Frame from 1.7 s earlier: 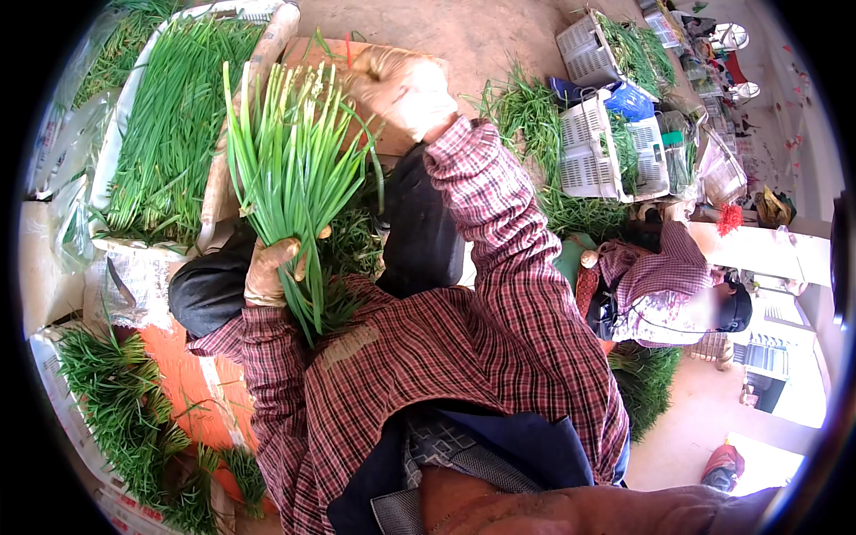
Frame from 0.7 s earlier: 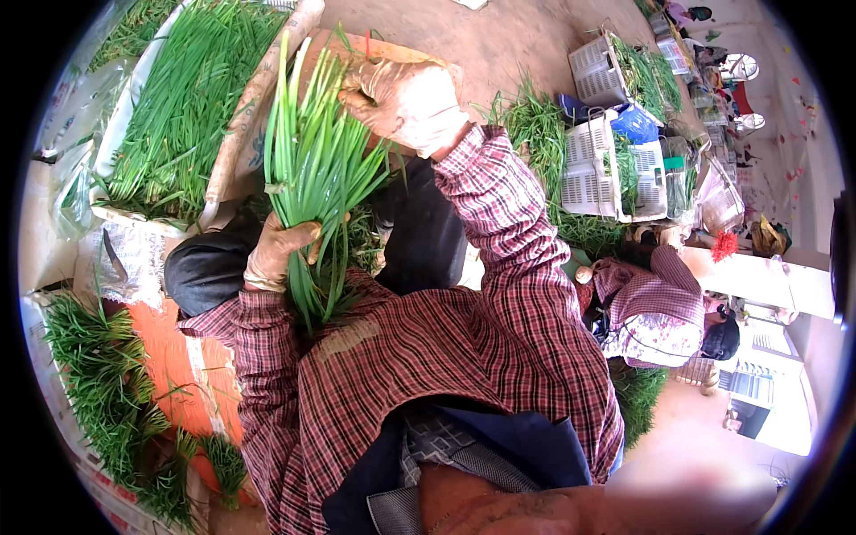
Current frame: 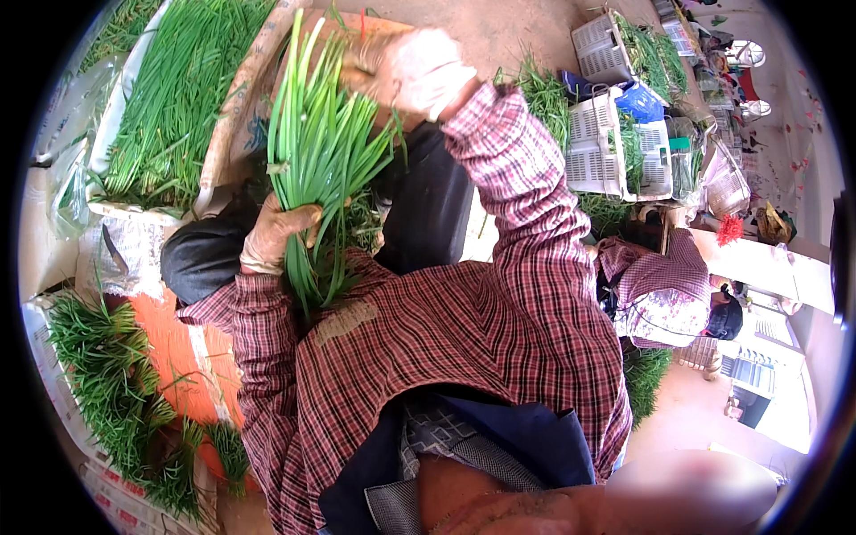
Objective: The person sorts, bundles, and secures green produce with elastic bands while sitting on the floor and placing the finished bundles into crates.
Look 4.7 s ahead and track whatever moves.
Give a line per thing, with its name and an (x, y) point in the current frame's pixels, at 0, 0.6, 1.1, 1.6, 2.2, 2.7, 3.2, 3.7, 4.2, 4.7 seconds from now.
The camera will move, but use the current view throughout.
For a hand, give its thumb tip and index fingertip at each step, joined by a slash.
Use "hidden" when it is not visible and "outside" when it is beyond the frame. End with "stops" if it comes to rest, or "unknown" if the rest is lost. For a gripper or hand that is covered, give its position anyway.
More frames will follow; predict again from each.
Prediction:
bunch of green garlic chives: (317, 154) (270, 145) (303, 119) (344, 120) (302, 141) (301, 155) (281, 164) (225, 170) (200, 181) (236, 201)
left hand: (317, 209)/(331, 182) (276, 176)/(302, 150) (316, 163)/(300, 154) (218, 177)/(230, 153) (256, 104)/(256, 77) (266, 105)/(255, 80) (238, 124)/(263, 50) (142, 134)/(160, 52) (96, 172)/(92, 123) (158, 194)/(146, 143)
right hand: (348, 76)/(350, 60) (373, 125)/(376, 115) (275, 141)/(282, 115) (336, 109)/(312, 92) (307, 138)/(296, 129) (295, 155)/(289, 143) (283, 155)/(258, 134) (283, 178)/(287, 165) (357, 85)/(351, 62) (269, 176)/(253, 154)

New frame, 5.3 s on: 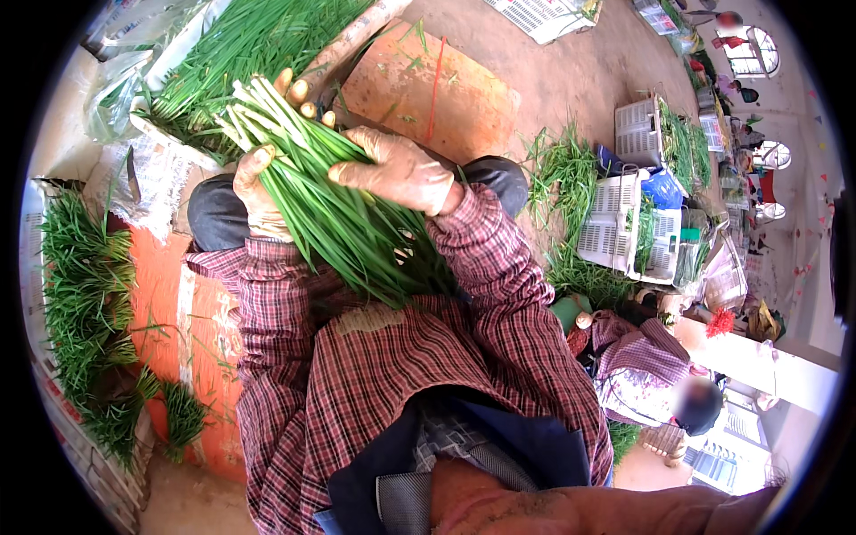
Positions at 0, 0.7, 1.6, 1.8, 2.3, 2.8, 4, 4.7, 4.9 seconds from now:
bunch of green garlic chives: (321, 190) (338, 195) (362, 208) (358, 205) (354, 206) (348, 202) (293, 156) (335, 190) (337, 188)
left hand: (264, 148)/(287, 77) (288, 155)/(311, 89) (325, 150)/(340, 121) (316, 138)/(336, 117) (327, 149)/(334, 124) (301, 140)/(316, 101) (205, 90)/(212, 63) (291, 114)/(302, 85) (314, 125)/(322, 94)
right hand: (335, 176)/(331, 143) (357, 151)/(350, 122) (341, 132)/(355, 121) (343, 135)/(353, 123) (340, 141)/(342, 136) (457, 55)/(448, 44) (371, 170)/(370, 155) (400, 62)/(383, 55) (403, 38)/(385, 33)

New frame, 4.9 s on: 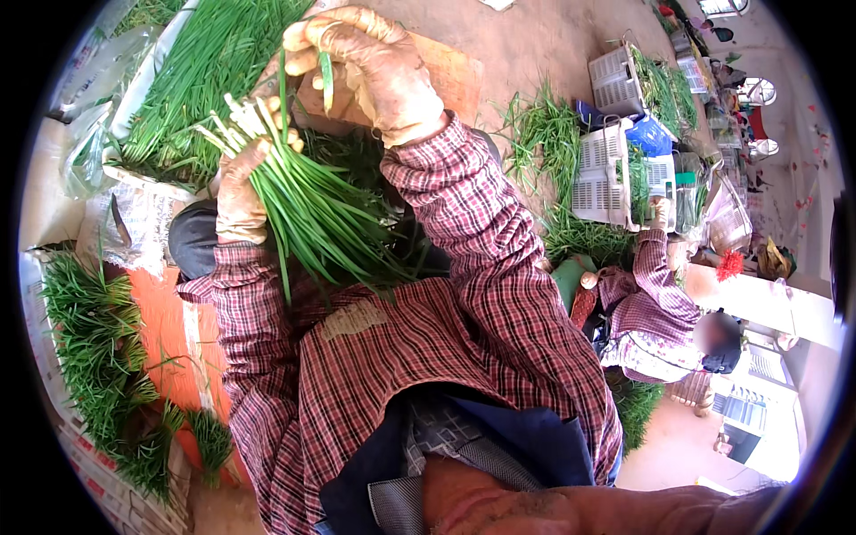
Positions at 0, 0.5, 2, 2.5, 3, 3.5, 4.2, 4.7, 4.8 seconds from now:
bunch of green garlic chives: (301, 194) (309, 191) (328, 148) (345, 156) (362, 149) (329, 161) (292, 146) (272, 142) (262, 139)
left hand: (264, 139)/(270, 107) (279, 143)/(281, 104) (231, 94)/(268, 67) (260, 80)/(269, 51) (260, 131)/(267, 100) (300, 117)/(310, 78) (266, 88)/(265, 66) (232, 92)/(228, 69) (206, 93)/(202, 71)
right hand: (322, 36)/(305, 35) (345, 65)/(331, 66) (317, 174)/(308, 132) (338, 188)/(309, 145) (356, 170)/(325, 130) (334, 172)/(300, 156) (330, 161)/(335, 133) (324, 187)/(328, 180) (337, 196)/(343, 190)

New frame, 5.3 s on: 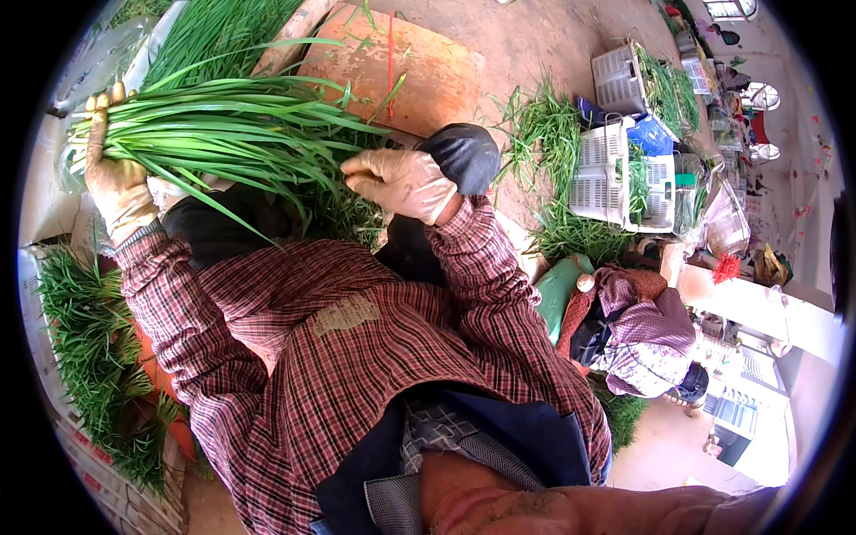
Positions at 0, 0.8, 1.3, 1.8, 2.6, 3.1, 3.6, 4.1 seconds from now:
bunch of green garlic chives: (221, 131) (243, 118) (253, 112) (248, 129) (257, 128) (264, 131) stops
left hand: (101, 114)/(101, 98) (101, 134)/(103, 117) (121, 116)/(120, 98) (127, 119)/(127, 100) (160, 95)/(157, 80) (158, 99)/(157, 76) (157, 108)/(154, 87) (168, 104)/(167, 84)
right hand: (354, 184)/(351, 168) (302, 150)/(292, 124) (304, 146)/(305, 126) (320, 147)/(309, 121) (348, 166)/(327, 171) (329, 144)/(317, 123) (311, 128)/(312, 107) (295, 129)/(298, 103)

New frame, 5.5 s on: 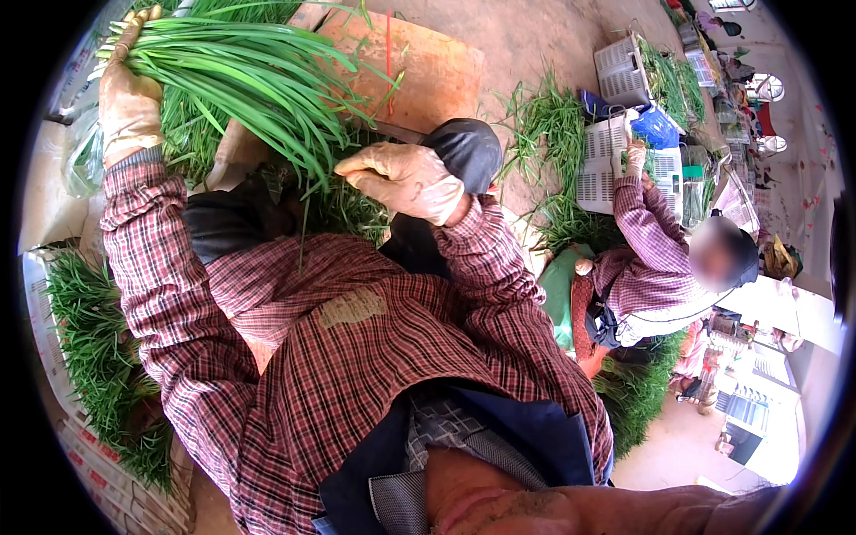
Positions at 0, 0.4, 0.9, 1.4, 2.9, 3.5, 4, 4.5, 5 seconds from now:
bunch of green garlic chives: (234, 78) (244, 76) (254, 76) (258, 67) (242, 82) (234, 73) (224, 79) (214, 84) (204, 90)
left hand: (136, 24)/(138, 14) (138, 25)/(142, 16) (147, 24)/(147, 16) (161, 24)/(160, 17) (132, 43)/(132, 34) (117, 39)/(116, 32) unknown
right hand: (357, 179)/(346, 167) (373, 141)/(363, 123) (380, 118)/(384, 116) (343, 154)/(339, 143) (379, 205)/(379, 191) (328, 173)/(335, 151) (359, 191)/(361, 180) (364, 135)/(367, 120) (337, 140)/(339, 127)

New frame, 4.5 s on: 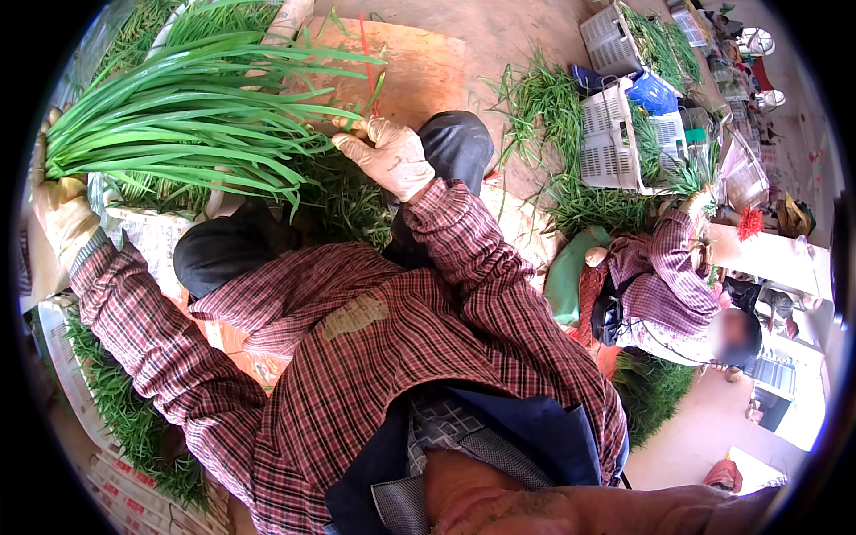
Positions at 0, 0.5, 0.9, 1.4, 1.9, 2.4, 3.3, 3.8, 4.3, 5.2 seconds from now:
bunch of green garlic chives: (187, 115) (178, 122) (189, 132) (198, 156) (190, 175) (199, 178) (211, 183) (216, 181) (211, 185) (208, 197)
right hand: (339, 142)/(342, 126) (313, 151)/(314, 137) (345, 145)/(343, 136) (401, 94)/(401, 81) (293, 208)/(256, 194) (293, 176)/(273, 139) (303, 142)/(294, 122) (316, 159)/(295, 151) (297, 175)/(271, 168) (245, 209)/(239, 187)

